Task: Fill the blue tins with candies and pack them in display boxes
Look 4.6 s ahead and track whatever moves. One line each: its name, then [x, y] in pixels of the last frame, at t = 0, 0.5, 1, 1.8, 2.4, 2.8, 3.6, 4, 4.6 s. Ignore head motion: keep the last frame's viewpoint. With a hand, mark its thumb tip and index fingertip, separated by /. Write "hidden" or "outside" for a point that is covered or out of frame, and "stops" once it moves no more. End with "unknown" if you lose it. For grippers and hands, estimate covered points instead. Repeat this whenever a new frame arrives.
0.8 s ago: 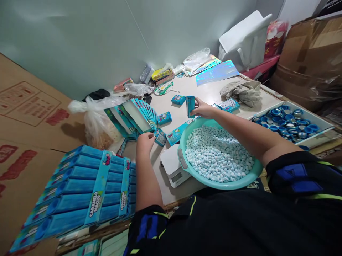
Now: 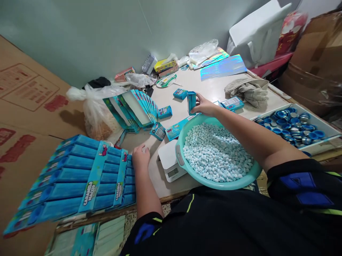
flat teal display box blank: [177, 129] [177, 129] [177, 129] [177, 129] [177, 129] [177, 129] [177, 129] [181, 124] [151, 99]
left hand: [147, 148]/[146, 145] [151, 155]/[151, 151] [151, 162]/[153, 162] [160, 159]/[159, 156] [158, 162]/[158, 159] [158, 161]/[159, 159] [155, 128]/[156, 129] [177, 128]/[176, 121] [156, 112]/[139, 88]

